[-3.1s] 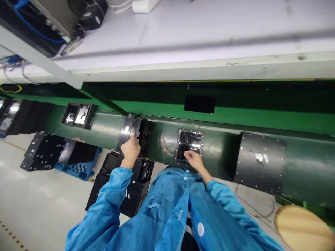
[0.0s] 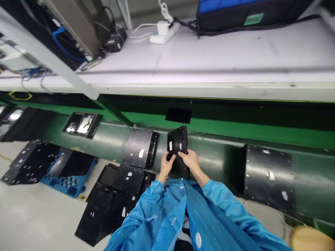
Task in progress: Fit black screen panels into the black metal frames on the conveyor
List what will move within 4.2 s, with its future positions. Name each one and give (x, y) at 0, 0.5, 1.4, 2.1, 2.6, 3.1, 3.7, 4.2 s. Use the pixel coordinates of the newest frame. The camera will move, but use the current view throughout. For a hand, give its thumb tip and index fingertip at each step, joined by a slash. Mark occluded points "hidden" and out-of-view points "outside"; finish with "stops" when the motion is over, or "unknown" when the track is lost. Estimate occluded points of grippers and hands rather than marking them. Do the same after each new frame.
black metal cover plate with white stickers: (177, 150) (186, 149) (180, 152) (153, 149) (137, 147) stops
black slotted metal frame: hidden hidden hidden (195, 153) (196, 156) (191, 156) (195, 169) (195, 169)
glossy black screen panel: (179, 115) (179, 115) (179, 115) (179, 115) (159, 110) (160, 112) (192, 146) (202, 165)
left hand: (174, 155)/(169, 152) (184, 159)/(185, 160) (170, 152)/(172, 153) unknown

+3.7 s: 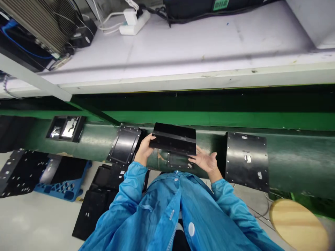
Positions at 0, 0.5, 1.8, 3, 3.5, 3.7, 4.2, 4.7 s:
black slotted metal frame: (178, 160) (178, 160) (180, 148) stops
glossy black screen panel: (174, 139) (186, 156) (180, 147) (180, 147) (180, 151) (181, 150) (180, 149) (179, 148)
left hand: (156, 138)/(158, 136) (167, 145)/(177, 149) (173, 163)/(168, 158) (170, 165)/(167, 159) (173, 137)/(171, 132) (173, 137)/(171, 133) (173, 136)/(171, 133) (155, 165)/(157, 166)
right hand: (211, 147)/(192, 146) (196, 159)/(191, 155) (189, 162)/(192, 161) (188, 153)/(192, 152) (188, 136)/(190, 132) (187, 136)/(190, 134) (186, 134)/(190, 134) (168, 164)/(170, 160)

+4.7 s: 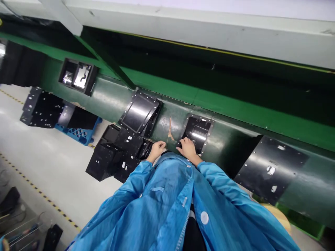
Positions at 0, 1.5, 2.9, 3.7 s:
black metal cover plate with white stickers: (139, 112) (140, 112) (195, 138) (201, 135)
left hand: (165, 144)/(166, 144) (133, 120)/(124, 117) (186, 133)/(187, 133) (194, 137)/(192, 138)
right hand: (178, 146)/(181, 143) (175, 148)/(175, 146) (208, 137)/(208, 140) (211, 143)/(210, 144)

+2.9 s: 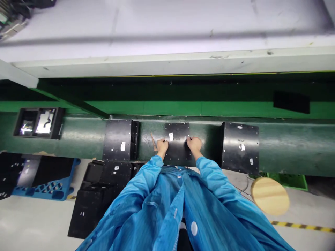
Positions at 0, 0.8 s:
left hand: (168, 141)/(169, 141) (175, 142)/(175, 144)

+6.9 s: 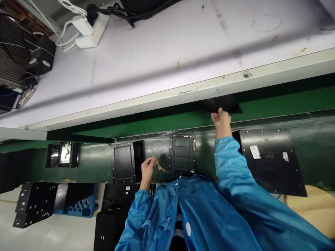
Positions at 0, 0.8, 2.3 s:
glossy black screen panel: (221, 105) (179, 172) (183, 154)
right hand: (219, 108)/(219, 112) (190, 161)/(193, 156) (193, 156)/(194, 160)

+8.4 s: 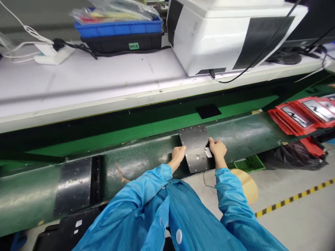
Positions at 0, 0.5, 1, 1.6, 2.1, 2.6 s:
black metal frame with closed cover: (74, 185) (74, 185) (75, 175) (84, 164) (115, 158) (110, 162)
left hand: (185, 146)/(186, 152) (174, 155)/(173, 147) (70, 179)/(63, 188) (97, 164)/(95, 166) (120, 157)/(127, 153) (116, 158)/(123, 159)

